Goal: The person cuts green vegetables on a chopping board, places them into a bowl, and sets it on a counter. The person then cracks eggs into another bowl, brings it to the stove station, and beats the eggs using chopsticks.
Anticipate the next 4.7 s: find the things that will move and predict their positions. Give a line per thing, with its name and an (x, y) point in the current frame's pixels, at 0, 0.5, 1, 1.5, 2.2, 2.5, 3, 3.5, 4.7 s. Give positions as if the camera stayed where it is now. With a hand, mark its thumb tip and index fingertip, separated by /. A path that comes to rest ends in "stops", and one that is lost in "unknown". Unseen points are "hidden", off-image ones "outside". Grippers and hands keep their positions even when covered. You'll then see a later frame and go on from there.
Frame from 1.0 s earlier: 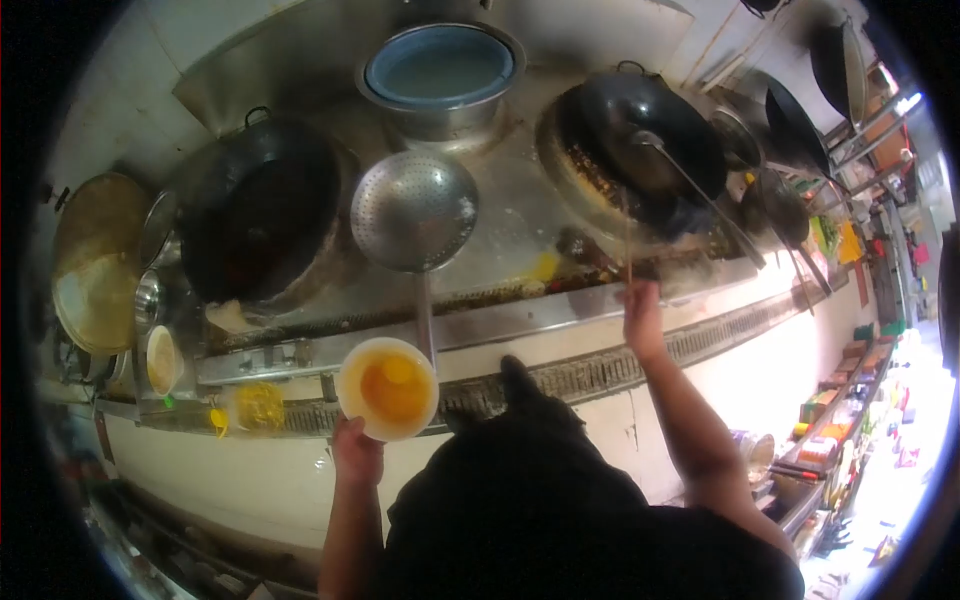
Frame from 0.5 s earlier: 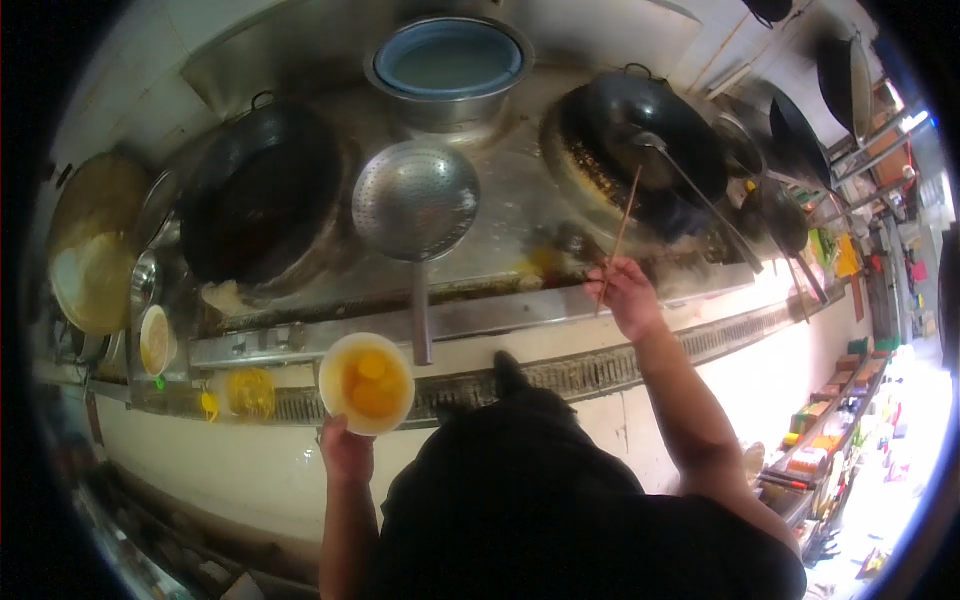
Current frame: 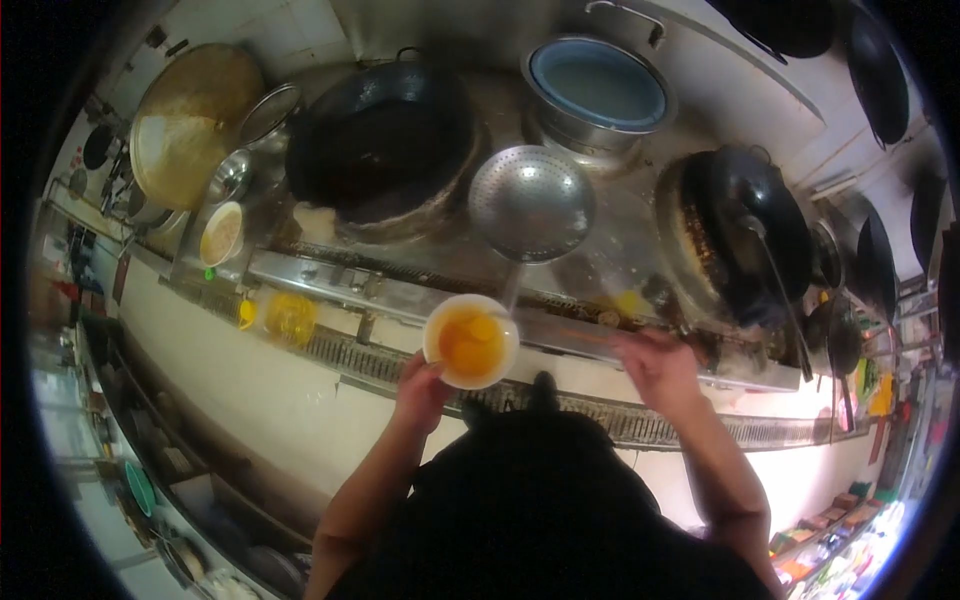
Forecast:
white bowl of eggs: (471, 340) (456, 345) (444, 355) (462, 354) (476, 354) (480, 353) (483, 351) (494, 353) (502, 350)
wooden chopsticks: (585, 337) (511, 343) (489, 376) (530, 355) (526, 335) (532, 358) (541, 353) (536, 325) (565, 366)
left hand: (438, 363)/(446, 342) (432, 372)/(426, 353) (422, 379)/(419, 361) (430, 374)/(429, 356) (444, 369)/(440, 352) (450, 369)/(446, 351) (452, 366)/(449, 350) (460, 365)/(458, 349) (470, 360)/(470, 344)
right hand: (631, 348)/(625, 330) (547, 359)/(544, 358) (535, 358)/(536, 360) (566, 353)/(564, 356) (578, 340)/(575, 339) (574, 356)/(572, 354) (584, 347)/(580, 344) (592, 329)/(590, 326) (603, 354)/(603, 353)

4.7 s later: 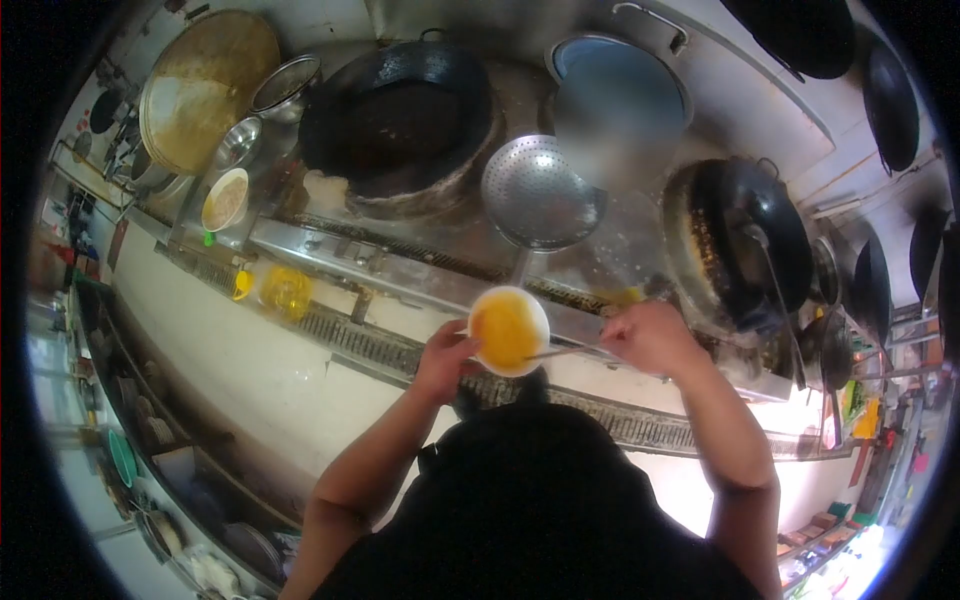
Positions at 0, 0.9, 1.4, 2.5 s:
white bowl of eggs: (509, 331) (527, 327) (549, 322) (566, 320)
wooden chopsticks: (573, 349) (594, 323) (612, 325) (659, 323)
left hand: (477, 338)/(476, 323) (499, 337)/(492, 320) (523, 331)/(515, 315) (551, 340)/(545, 334)
right hand: (612, 340)/(612, 339) (633, 331)/(631, 326) (648, 337)/(642, 333) (675, 338)/(671, 330)

